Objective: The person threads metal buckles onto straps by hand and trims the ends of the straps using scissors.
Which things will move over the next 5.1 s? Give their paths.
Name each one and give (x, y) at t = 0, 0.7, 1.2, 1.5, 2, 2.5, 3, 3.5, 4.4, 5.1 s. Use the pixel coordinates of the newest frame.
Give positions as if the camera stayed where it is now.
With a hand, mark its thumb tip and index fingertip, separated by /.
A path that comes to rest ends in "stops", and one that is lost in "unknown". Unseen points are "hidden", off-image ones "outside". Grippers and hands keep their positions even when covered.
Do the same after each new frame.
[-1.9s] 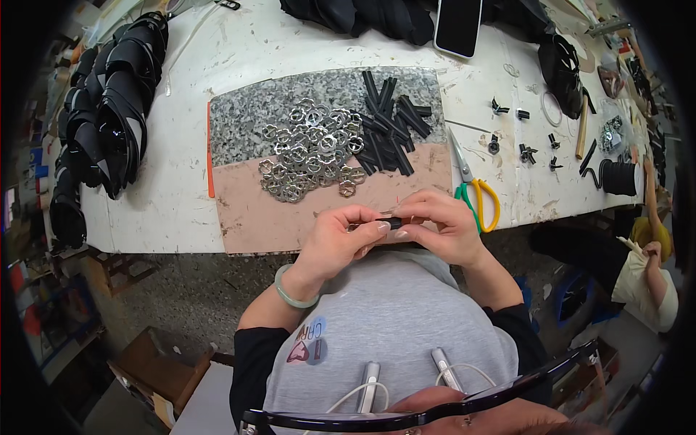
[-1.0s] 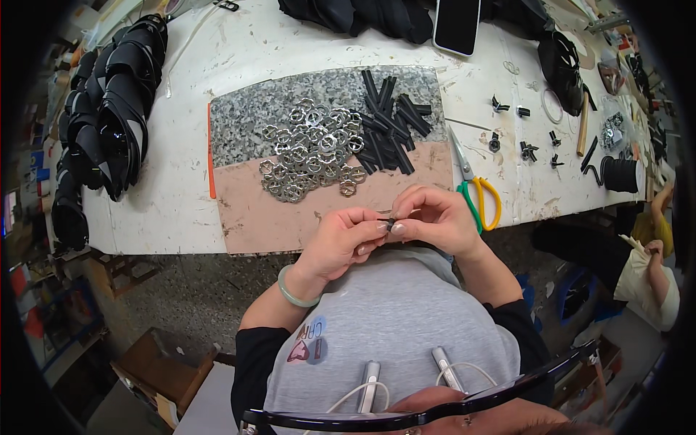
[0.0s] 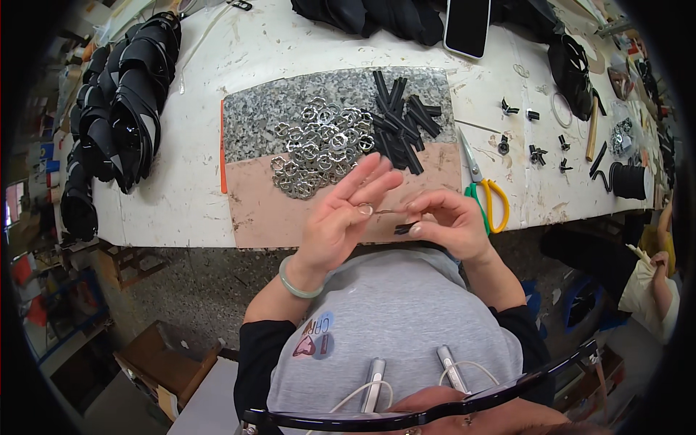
pair of short black straps: (406, 228) (393, 225) (396, 200) (396, 198) (396, 196) (392, 204) (391, 203) (393, 201) (401, 201) (395, 204)
silver flower-shaped buckle: hidden (387, 223) (374, 197) (379, 196) (369, 197) (371, 199) (372, 201) (377, 201) stops
left hand: (365, 216)/(376, 158) (376, 225)/(389, 211) (362, 201)/(372, 182) (361, 198)/(374, 185) (359, 196)/(372, 181) (358, 200)/(372, 180) (359, 202)/(363, 191) (364, 201)/(371, 196) (364, 202)/(377, 203) (369, 208)/(375, 185)
right hand: (417, 230)/(412, 206) (416, 243)/(412, 241) (412, 208)/(417, 195) (411, 205)/(417, 190) (410, 202)/(415, 188) (405, 209)/(412, 193) (403, 210)/(413, 195) (408, 211)/(413, 201) (414, 213)/(416, 206) (408, 210)/(411, 194)

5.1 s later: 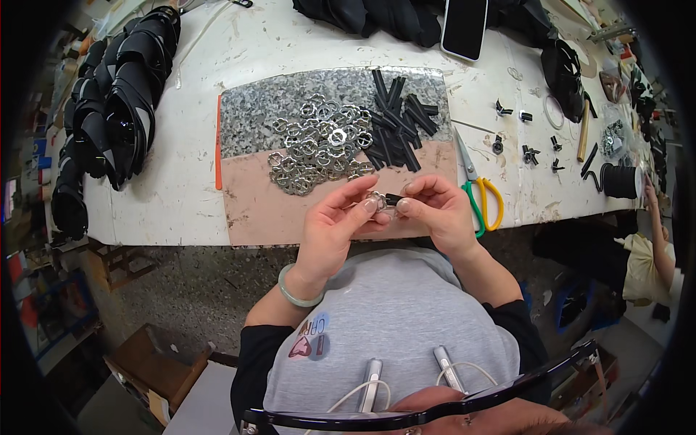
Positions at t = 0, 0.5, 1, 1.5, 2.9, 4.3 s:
pair of short black straps: (394, 200) (392, 199) (391, 198) (395, 201) (396, 221) (398, 218)
silver flower-shaped buckle: (376, 201) (378, 197) (374, 196) (383, 203) (373, 207) (386, 216)
left hand: (369, 203)/(374, 181) (366, 201)/(375, 187) (362, 199)/(371, 187) (370, 203)/(378, 196) (361, 201)/(370, 199) (370, 216)/(383, 203)

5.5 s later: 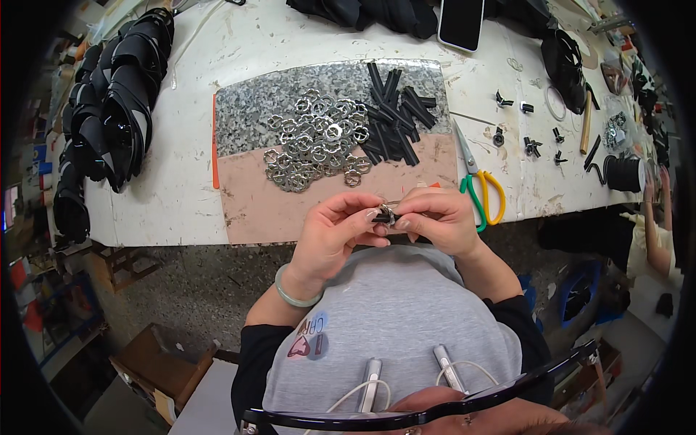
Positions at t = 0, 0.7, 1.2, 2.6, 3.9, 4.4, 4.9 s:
pair of short black straps: (384, 219) (387, 213) (390, 216) (395, 213) (386, 227) (386, 234) (381, 229)
left hand: (365, 214)/(377, 198) (371, 206)/(385, 201) (375, 204)/(383, 195) (385, 222)/(394, 204) (372, 207)/(381, 191) (377, 222)/(364, 180) (374, 214)/(372, 189)
right hand: (402, 222)/(395, 212) (398, 218)/(400, 201) (410, 234)/(397, 226) (404, 206)/(406, 200) (402, 230)/(396, 226) (401, 212)/(394, 181) (399, 205)/(396, 175)

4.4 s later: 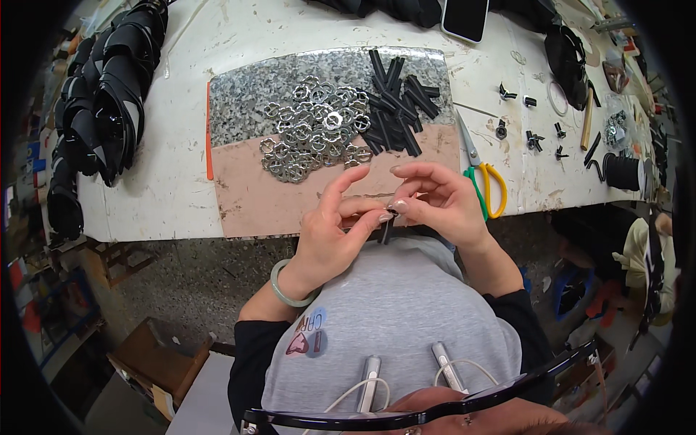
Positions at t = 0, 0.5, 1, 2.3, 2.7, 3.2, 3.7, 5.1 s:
pair of short black straps: (387, 227) (382, 222) (381, 217) (382, 193) (379, 198) (377, 205) (379, 205) (381, 199)
silver flower-shaped buckle: (390, 211) (385, 202) (381, 192) stops
left hand: (378, 215)/(365, 170) (375, 206)/(373, 180) (373, 201)/(367, 168) (370, 199)/(372, 187) (368, 197)/(369, 186) (367, 200)/(365, 187) (368, 201)/(364, 187) (369, 206)/(364, 176)
right hand: (404, 204)/(396, 172) (401, 197)/(397, 166) (401, 214)/(395, 207) (401, 214)/(387, 209) (391, 231)/(383, 221) (384, 230)/(384, 218) (393, 220)/(390, 212) (392, 200)/(386, 179)

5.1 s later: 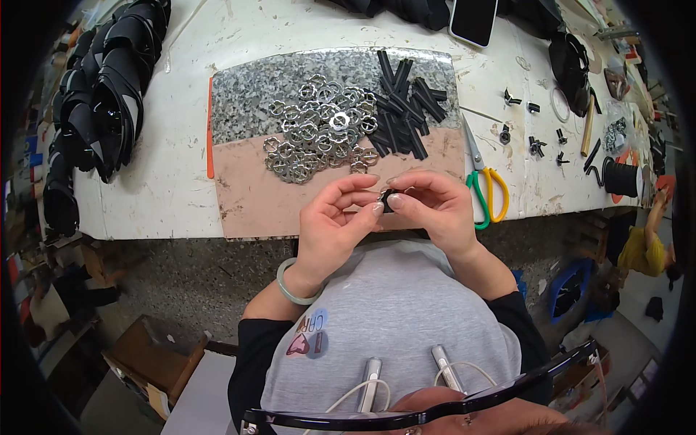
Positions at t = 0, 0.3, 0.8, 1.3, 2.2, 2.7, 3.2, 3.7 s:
left hand: (376, 209)/(370, 179) (375, 206)/(373, 179) (379, 213)/(382, 188) (378, 214)/(385, 189) (376, 218)/(374, 189) (371, 219)/(377, 203) (374, 210)/(378, 191) (378, 214)/(379, 190)
right hand: (398, 203)/(393, 182) (397, 201)/(391, 181) (399, 199)/(393, 183) (399, 201)/(395, 185) (399, 206)/(396, 195) (403, 211)/(393, 184) (405, 197)/(403, 167) (400, 209)/(399, 173)

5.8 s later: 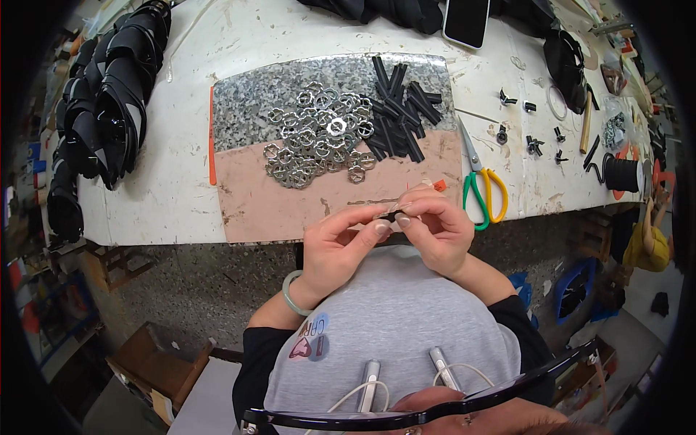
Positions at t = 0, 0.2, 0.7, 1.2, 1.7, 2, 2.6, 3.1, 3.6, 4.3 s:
pair of short black straps: (390, 216) (393, 219) (399, 220) (399, 199) (399, 221) (399, 226) (394, 227) (399, 228) (396, 229) (396, 234)
left hand: (383, 230)/(384, 213) (380, 232)/(382, 215) (385, 231)/(391, 218) (387, 211)/(394, 194) (390, 210)/(395, 201) (388, 213)/(389, 200) (381, 207)/(387, 198) (389, 222)/(394, 204) stops
right hand: (402, 224)/(406, 212) (403, 228)/(409, 214) (402, 225)/(405, 211) (405, 215)/(413, 198) (415, 226)/(411, 222) (415, 234)/(410, 229) (413, 242)/(407, 233) (416, 244)/(408, 231) (410, 244)/(407, 234) (409, 240)/(406, 234)

